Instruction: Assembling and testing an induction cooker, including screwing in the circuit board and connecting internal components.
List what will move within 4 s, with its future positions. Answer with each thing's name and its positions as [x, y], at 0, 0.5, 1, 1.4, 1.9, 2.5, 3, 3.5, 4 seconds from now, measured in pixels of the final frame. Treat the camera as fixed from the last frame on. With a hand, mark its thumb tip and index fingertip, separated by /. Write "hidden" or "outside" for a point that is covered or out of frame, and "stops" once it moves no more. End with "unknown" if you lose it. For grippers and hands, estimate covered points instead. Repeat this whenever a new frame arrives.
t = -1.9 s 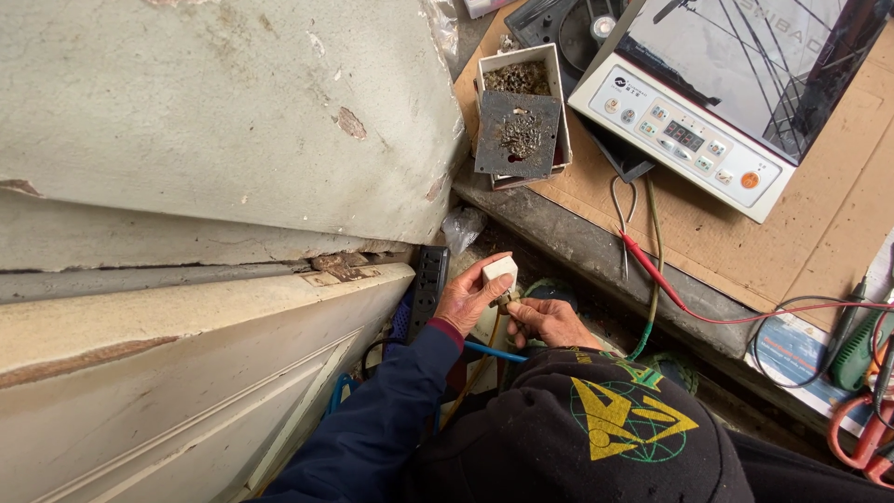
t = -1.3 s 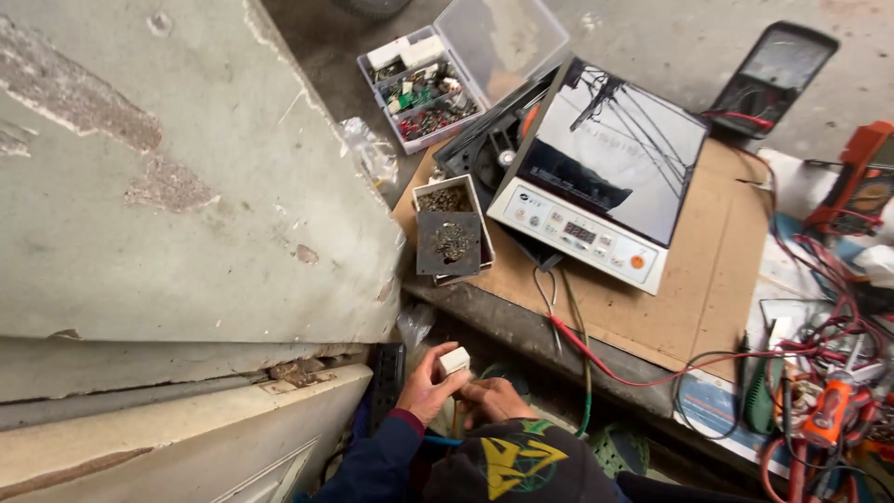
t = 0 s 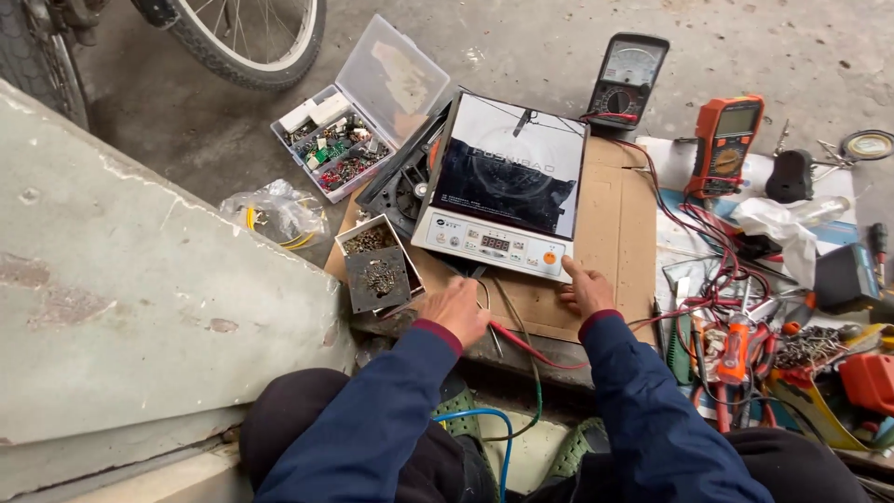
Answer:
left hand: [482, 311]/[472, 290] [465, 263]/[426, 239] [458, 256]/[421, 231] [462, 262]/[423, 236] stops
right hand: [561, 257]/[576, 274] [555, 259]/[572, 279] [560, 270]/[578, 272] [517, 304]/[512, 294] [515, 300]/[512, 292] [512, 304]/[511, 291] [510, 306]/[510, 291] [505, 304]/[505, 286] [485, 300]/[482, 282]

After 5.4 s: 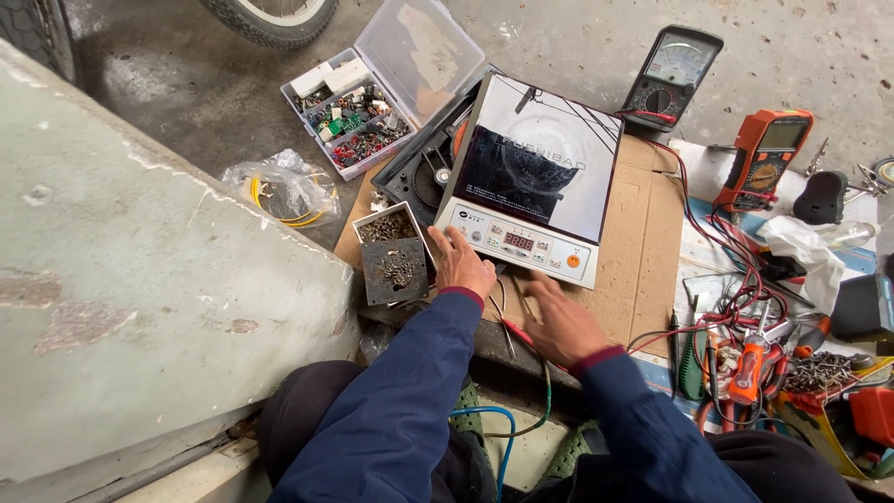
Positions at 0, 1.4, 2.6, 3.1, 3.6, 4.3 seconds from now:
left hand: [484, 263]/[449, 230] [569, 361]/[544, 384] [552, 336]/[538, 344] [491, 269]/[456, 237] [469, 257]/[436, 231] [467, 260]/[437, 232]
right hand: [532, 322]/[529, 299] [608, 377]/[622, 346] [591, 326]/[606, 319] [590, 263]/[606, 279] [582, 265]/[599, 286] [579, 265]/[597, 288]

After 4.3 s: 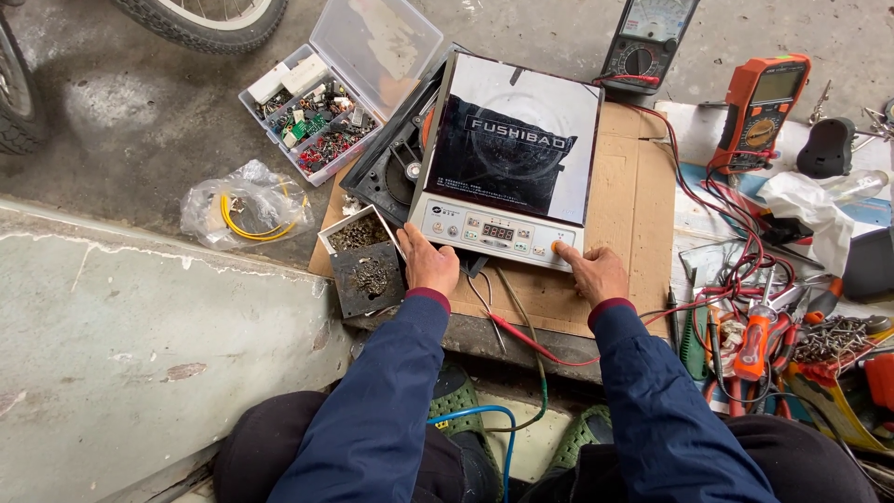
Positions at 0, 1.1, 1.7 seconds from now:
right hand: [558, 245]/[580, 266] [544, 253]/[580, 260] [539, 249]/[583, 260]

